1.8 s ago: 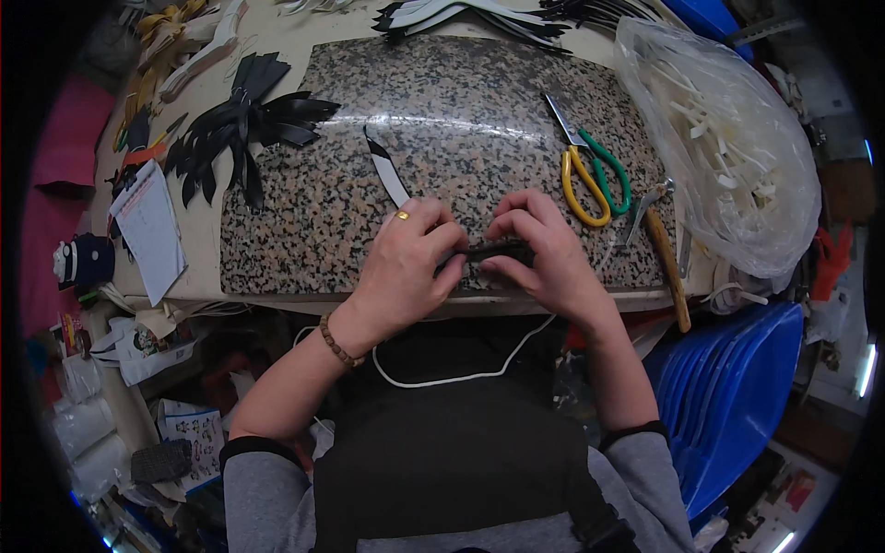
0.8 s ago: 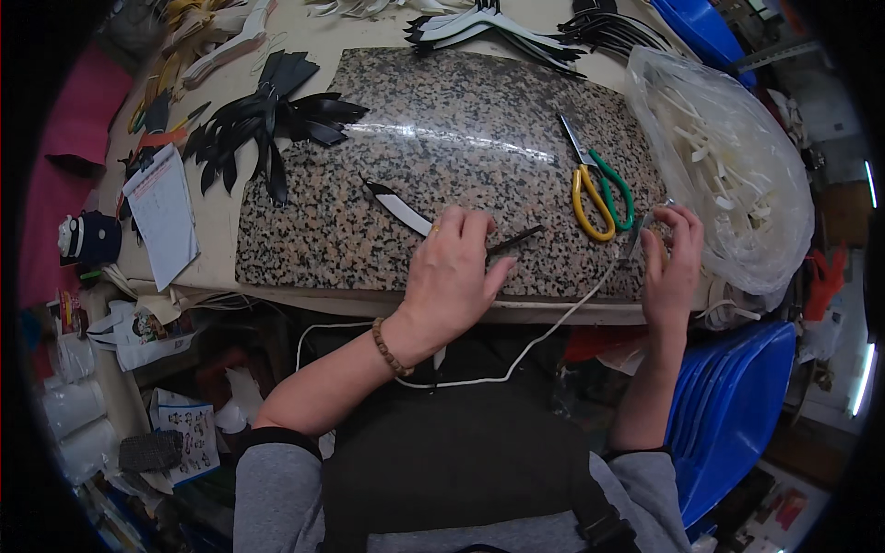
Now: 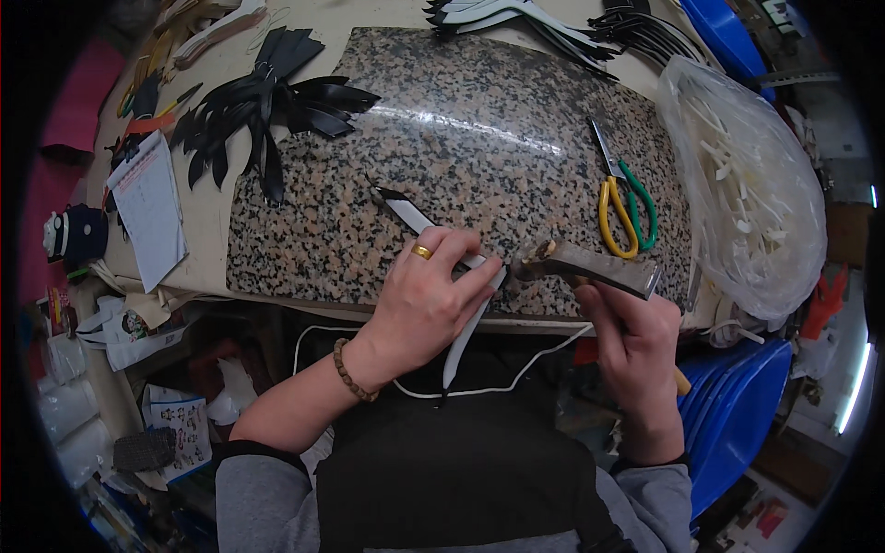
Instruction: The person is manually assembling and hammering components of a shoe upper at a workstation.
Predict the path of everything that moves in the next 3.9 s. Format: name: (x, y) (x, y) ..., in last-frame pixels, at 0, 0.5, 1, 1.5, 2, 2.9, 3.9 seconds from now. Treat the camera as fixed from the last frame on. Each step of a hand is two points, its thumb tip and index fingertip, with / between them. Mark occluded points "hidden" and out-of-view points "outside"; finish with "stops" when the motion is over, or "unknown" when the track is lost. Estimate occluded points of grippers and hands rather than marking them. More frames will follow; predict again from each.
black Y-shaped sandal strap with white lining: (489, 271) (491, 272) (493, 271) (493, 270) (485, 271) (485, 267) (486, 248)
hammer with wooden handle: (618, 308) (594, 310) (610, 306) (633, 306) (584, 308) (635, 339) (571, 335)
left hand: (484, 290)/(497, 261) (483, 292)/(493, 265) (481, 290)/(484, 261) (483, 290)/(487, 257) (481, 293)/(481, 262) (480, 292)/(484, 267) (476, 272)/(470, 271)
right hand: (584, 296)/(584, 274) (557, 299)/(553, 270) (561, 289)/(556, 259) (588, 292)/(591, 264) (549, 300)/(537, 261) (596, 313)/(593, 274) (551, 310)/(530, 274)

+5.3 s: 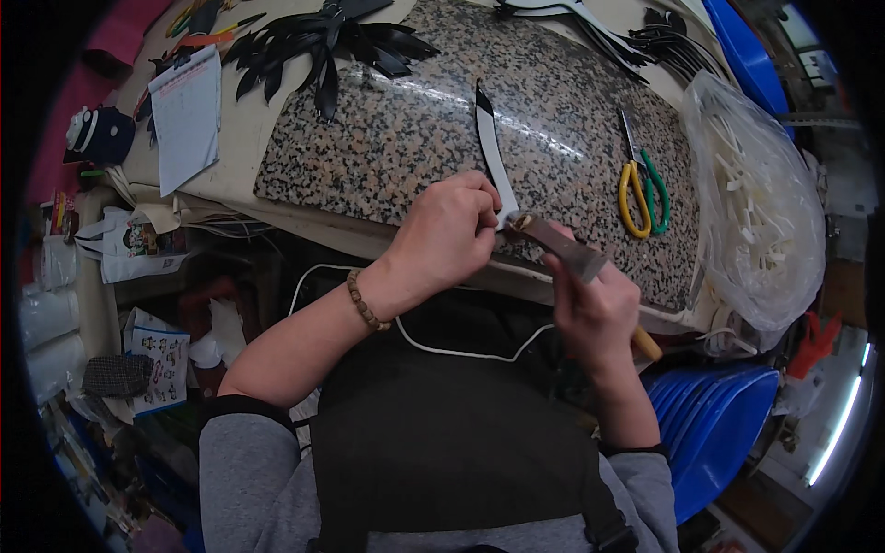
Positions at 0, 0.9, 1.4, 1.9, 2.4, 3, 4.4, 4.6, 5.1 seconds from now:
black Y-shaped sandal strap with white lining: (506, 209) (524, 200) (555, 98) (568, 1) stops
hammer with wooden handle: (586, 281) (688, 274) (672, 266) (673, 274) (675, 265) (684, 265) stops
black Y-shaped leather strap with wide tab: hidden hidden hidden (339, 20) (333, 45) (546, 203) (511, 199) stops
left hand: (487, 226)/(483, 226) (499, 201)/(507, 182) (548, 109)/(533, 88) outside (336, 53)/(318, 45) (536, 213)/(520, 179) (478, 250)/(502, 204) (473, 238)/(502, 198) (477, 216)/(502, 205)
right hand: (561, 259)/(555, 219) (680, 255)/(694, 248) (659, 248)/(675, 241) (662, 253)/(676, 247) (664, 251)/(680, 244) (629, 227)/(640, 215) (531, 215)/(531, 208) (526, 215)/(525, 209) (520, 240)/(538, 216)

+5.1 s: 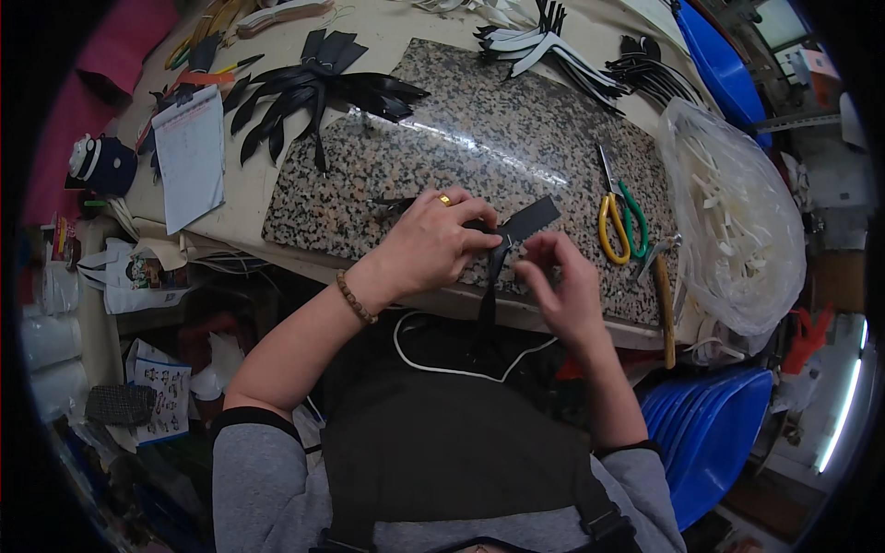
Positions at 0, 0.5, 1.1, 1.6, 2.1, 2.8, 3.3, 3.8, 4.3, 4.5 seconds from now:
black Y-shaped leather strap with wide tab: (501, 238) (509, 215) (508, 213) (516, 214) stops
white V-shaped reinforcement strip: hidden hidden hidden (712, 215) (626, 219) (566, 260) (509, 172) (547, 220) (523, 201) (511, 223)
translucent backing film: hidden hidden hidden hidden hidden (576, 217) (613, 387) hidden hidden hidden
left hand: (471, 254)/(493, 243) (481, 242)/(504, 219) (495, 254)/(501, 217) (508, 259)/(519, 212) (615, 221)/(617, 223) (570, 262)/(571, 252) (516, 176)/(514, 174) (559, 237)/(551, 231) (513, 220)/(511, 214) (489, 238)/(486, 223)
right hand: (510, 275)/(526, 252) (547, 263)/(541, 246) (727, 190)/(726, 181) (710, 233)/(713, 231) (583, 303)/(605, 278) (578, 267)/(581, 260) (639, 402)/(640, 384) (567, 243)/(574, 232) (542, 219)/(537, 229) (529, 236)/(524, 246)

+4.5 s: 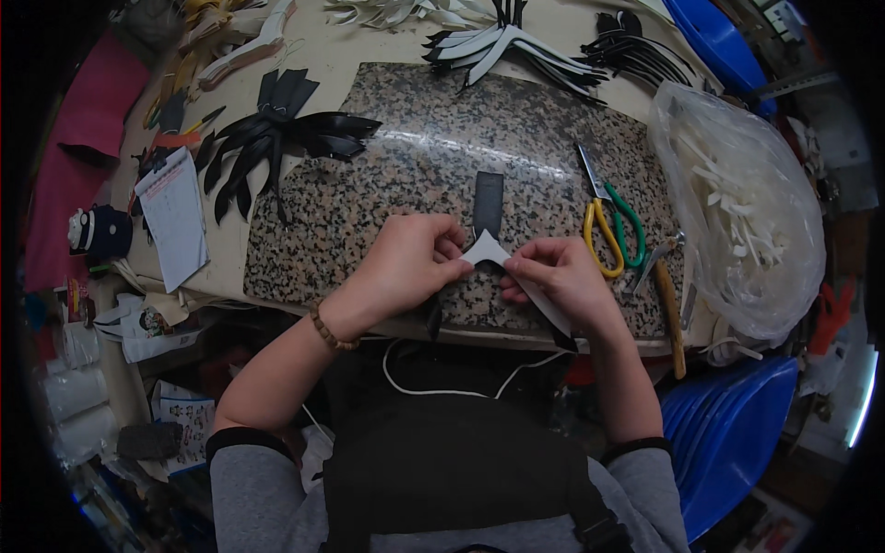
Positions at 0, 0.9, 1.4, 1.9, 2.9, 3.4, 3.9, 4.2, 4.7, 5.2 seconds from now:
left hand: (463, 267)/(459, 250) (461, 266)/(473, 250) (454, 285)/(473, 252) (461, 289)/(490, 258) (468, 321)/(529, 305) (474, 311)/(520, 290) (394, 299)/(391, 264) (380, 297)/(385, 274) (383, 312)/(399, 288) (388, 313)/(400, 290)
right hand: (506, 260)/(504, 269) (503, 267)/(508, 275) (511, 282)/(511, 294) (523, 296)/(522, 308) (547, 325)/(546, 339) (538, 253)/(543, 262) (475, 276)/(464, 249) (470, 271)/(460, 257) (483, 272)/(455, 258) (482, 282)/(451, 267)

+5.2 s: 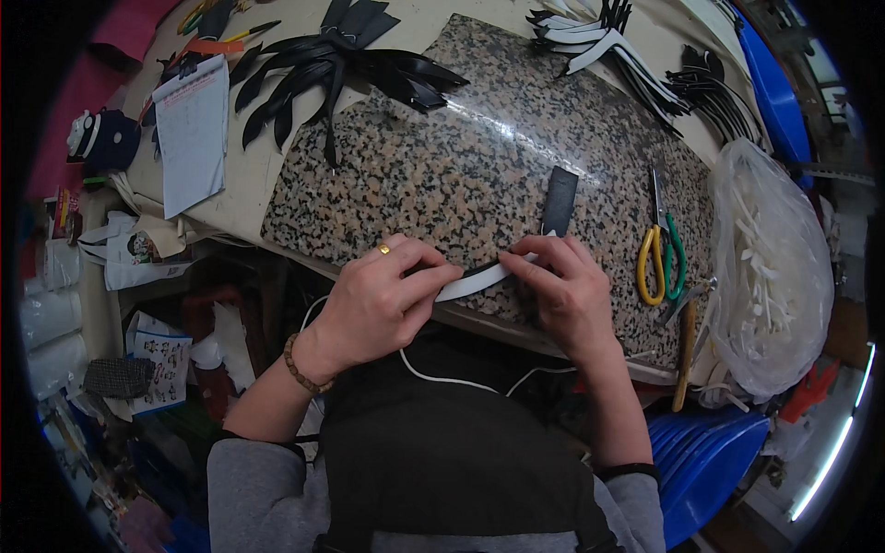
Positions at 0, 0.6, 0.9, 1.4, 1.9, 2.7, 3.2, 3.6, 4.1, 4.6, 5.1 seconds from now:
black Y-shaped leather strap with wide tab: (552, 242) (552, 242) (552, 242) (552, 242) (553, 242) (511, 276) (505, 277) stops
white V-shaped reinforcement strip: (546, 250) (548, 251) (547, 252) (547, 256) (550, 248) (508, 282) (501, 276) stops
long white cord: (487, 388) (487, 388) (487, 388) (487, 388) (487, 388) (539, 409) (534, 398) (535, 398) (545, 391) (518, 397) (518, 397)
scissors with yellow and green handles: (660, 241) (660, 241) (660, 241) (660, 241) (660, 241) (660, 241) (660, 241) (660, 241) (660, 241) (655, 233) (590, 409)
left hand: (429, 291)/(453, 269) (423, 281)/(447, 265) (432, 290)/(452, 268) (435, 295)/(455, 275) (438, 301)/(453, 275) (482, 278)/(506, 273) (483, 312)/(512, 290) (483, 317)/(509, 300) (492, 317)/(528, 293) (493, 302)/(529, 285) (501, 301)/(540, 286)
right hand: (532, 280)/(508, 257) (512, 276)/(499, 264) (506, 278)/(498, 263) (487, 280)/(486, 265) (649, 307)/(657, 312) (611, 329)/(610, 319) (569, 283)/(564, 285) (567, 285)/(565, 289) (579, 285)/(589, 284) (651, 253)/(670, 249) (548, 444)/(564, 413)

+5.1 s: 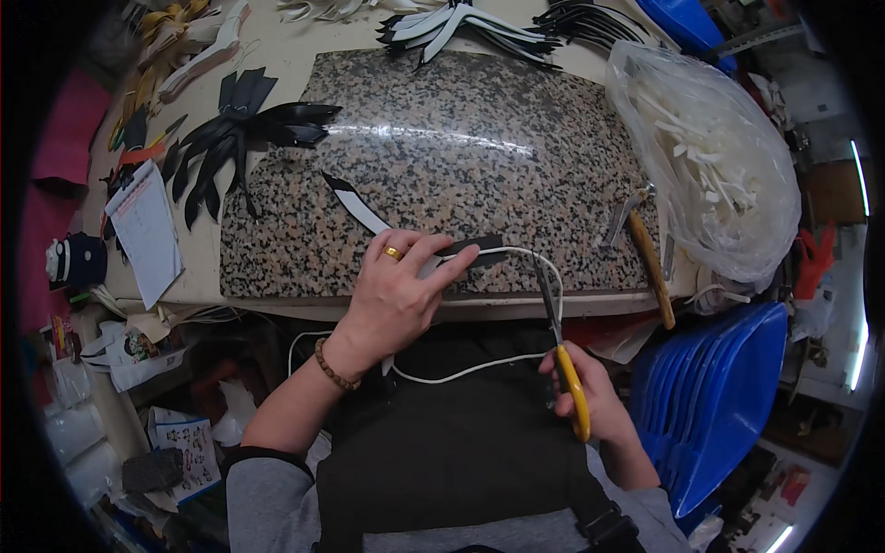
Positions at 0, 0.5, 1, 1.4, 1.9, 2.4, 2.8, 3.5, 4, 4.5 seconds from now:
black Y-shaped leather strap with wide tab: (429, 257) (429, 259) (433, 259) (428, 261) (431, 261) (420, 259) (419, 260) (414, 271) (416, 270) (421, 263)
white V-shaped reinforcement strip: (420, 259) (421, 260) (424, 261) (419, 262) (423, 262) (411, 260) (410, 262) (407, 272) (408, 270) (412, 263)
scissors with yellow and green handles: (560, 353) (525, 320) (575, 242) (555, 171) stops
left hand: (434, 282)/(461, 255) (450, 277)/(464, 254) (448, 268)/(457, 240) (444, 258)/(441, 240) (442, 259)/(446, 246) (444, 253)/(437, 245) (444, 252)/(436, 244) (437, 270)/(432, 257) (434, 268)/(432, 260) (452, 264)/(447, 253)
right hand: (533, 400)/(544, 367) (497, 345)/(520, 348) (549, 252)/(563, 269) (529, 225)/(540, 212) (498, 249)/(512, 240) (476, 270)/(464, 252) (469, 269)/(464, 252) (462, 264)/(465, 250) (463, 263)/(467, 251) (481, 259)/(490, 243)

